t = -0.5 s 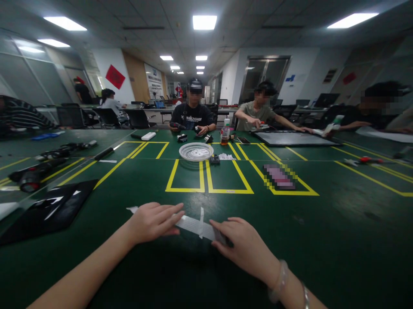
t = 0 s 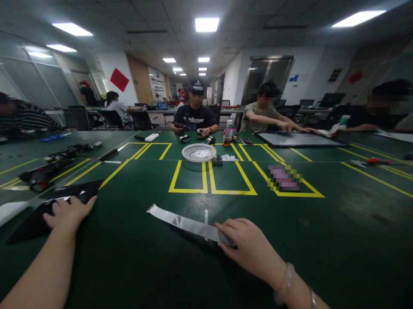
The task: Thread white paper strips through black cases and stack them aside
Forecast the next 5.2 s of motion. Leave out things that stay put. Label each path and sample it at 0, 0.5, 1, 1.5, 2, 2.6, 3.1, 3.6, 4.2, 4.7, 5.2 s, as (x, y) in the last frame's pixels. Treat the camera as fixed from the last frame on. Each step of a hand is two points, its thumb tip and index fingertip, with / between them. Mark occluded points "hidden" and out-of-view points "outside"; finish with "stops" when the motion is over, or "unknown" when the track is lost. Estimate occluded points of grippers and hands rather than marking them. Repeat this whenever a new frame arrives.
glossy black case: (53, 210) (68, 207) (177, 204) (194, 223) (194, 223) (194, 223) (194, 223) (181, 206) (125, 189) (70, 201) (59, 204)
white flat ribbon strip: (192, 227) (189, 232) (184, 259) (187, 228) (190, 229) (191, 232) (190, 233) (177, 215) (122, 197) (84, 199) (74, 203)
left hand: (108, 192)/(100, 198) (108, 190)/(100, 194) (173, 224)/(179, 199) (180, 220)/(186, 223) (179, 227)/(185, 224) (183, 232)/(187, 223) (188, 254)/(197, 214) (177, 227)/(181, 202) (124, 200)/(121, 187) (106, 194)/(93, 190) (88, 197)/(72, 198)
right hand: (223, 243)/(214, 227) (221, 247)/(209, 231) (220, 244)/(207, 231) (224, 233)/(212, 224) (228, 236)/(216, 233) (218, 245)/(215, 239) (221, 237)/(216, 226) (225, 230)/(219, 219) (225, 231)/(218, 222) stops

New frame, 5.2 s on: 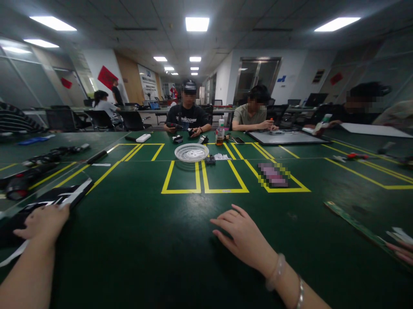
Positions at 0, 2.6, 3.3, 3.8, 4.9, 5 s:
glossy black case: (40, 213) hidden (172, 205) (192, 225) stops
white flat ribbon strip: (58, 210) (182, 234) (180, 249) (179, 264) (186, 237) (185, 237)
right hand: (217, 230)/(209, 223) (214, 239)/(204, 224) (215, 246)/(201, 231) (214, 263)/(201, 244) (218, 242)/(208, 239) (217, 242)/(208, 240)

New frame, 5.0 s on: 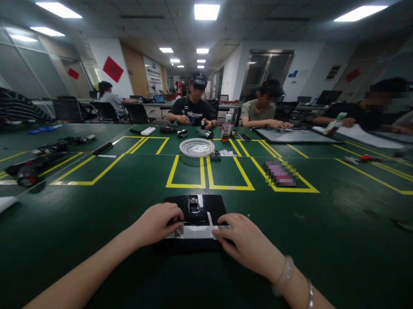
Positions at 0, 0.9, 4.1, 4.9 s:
glossy black case: (194, 221) (195, 220) (50, 202) (50, 202)
white flat ribbon strip: (190, 232) (191, 232) (77, 196) (193, 227)
left hand: (180, 225)/(182, 221) (190, 256)/(200, 215) (97, 185)/(83, 188) (174, 217)/(177, 199)
right hand: (223, 238)/(213, 236) (223, 238)/(217, 237) (227, 230)/(215, 225) (220, 239)/(212, 222)

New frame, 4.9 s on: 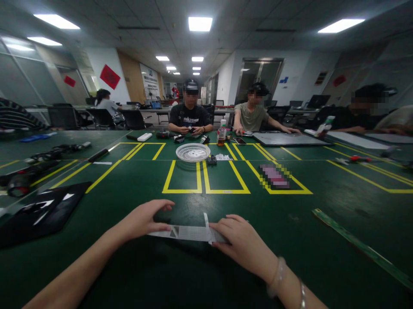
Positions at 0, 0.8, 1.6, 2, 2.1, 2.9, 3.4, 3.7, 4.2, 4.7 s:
glossy black case: (44, 212) (50, 209) (192, 225) stops
white flat ribbon strip: (188, 233) (189, 234) (182, 275) (181, 266) (184, 248) (189, 235) stops
left hand: (170, 223)/(173, 205) (93, 195)/(80, 201) (188, 260)/(197, 220) (188, 251)/(198, 219) (184, 228)/(192, 218) (177, 240)/(187, 236) (178, 241)/(184, 238) (177, 241)/(186, 238) (186, 251)/(190, 234) (189, 256)/(199, 219)
right hand: (215, 243)/(207, 227) (216, 244)/(207, 227) (213, 279)/(200, 259) (214, 264)/(203, 246) (215, 251)/(205, 234) (216, 241)/(209, 238) (214, 246)/(211, 242) (215, 249)/(211, 242) (216, 242)/(206, 231) (226, 226)/(212, 212)

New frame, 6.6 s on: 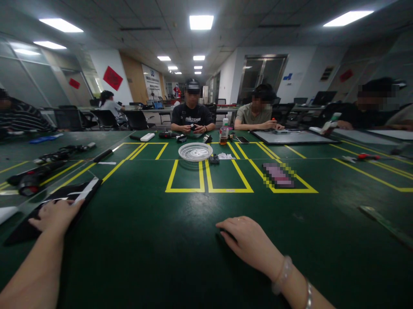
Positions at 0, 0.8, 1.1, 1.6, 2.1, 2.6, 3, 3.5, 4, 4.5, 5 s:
glossy black case: (52, 210) (52, 211) (52, 211) (52, 211) (52, 211) (55, 210) (125, 178) (193, 213) (194, 217) stops
white flat ribbon strip: (72, 204) (75, 204) (110, 213) (190, 234) (188, 234) (188, 233) (184, 249) (181, 264) (184, 250) (191, 224) (192, 226)
right hand: (224, 232)/(216, 228) (224, 234)/(215, 230) (224, 233)/(213, 226) (220, 241)/(209, 223) (220, 245)/(212, 229) (218, 245)/(211, 229) (218, 252)/(207, 236) (217, 266)/(206, 247) (217, 251)/(207, 234) (223, 231)/(212, 225) (227, 230)/(210, 225)

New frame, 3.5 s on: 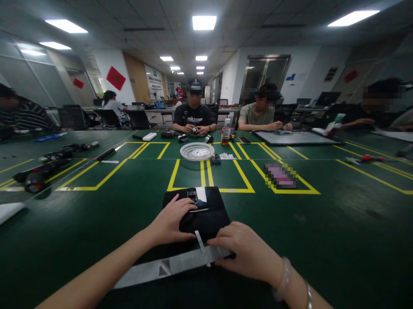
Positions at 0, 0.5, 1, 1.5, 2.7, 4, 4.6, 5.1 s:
glossy black case: (194, 212) (195, 215) (195, 215) (195, 215) (195, 215) (182, 196) (68, 199) (53, 209)
white flat ribbon strip: (183, 262) (186, 248) (193, 223) (193, 224) (194, 225) (180, 205) (82, 198) (73, 204)
left hand: (195, 238)/(198, 210) (189, 227)/(194, 219) (177, 229)/(188, 219) (179, 229)/(188, 220) (180, 230)/(189, 221) (178, 216)/(179, 198) (101, 190)/(79, 192) (94, 193)/(67, 203)
right hand: (218, 264)/(207, 246) (218, 249)/(208, 233) (224, 230)/(213, 224) (229, 230)/(211, 224) (229, 233)/(216, 226) (230, 222)/(220, 213) (228, 226)/(219, 217) (228, 227)/(218, 218)

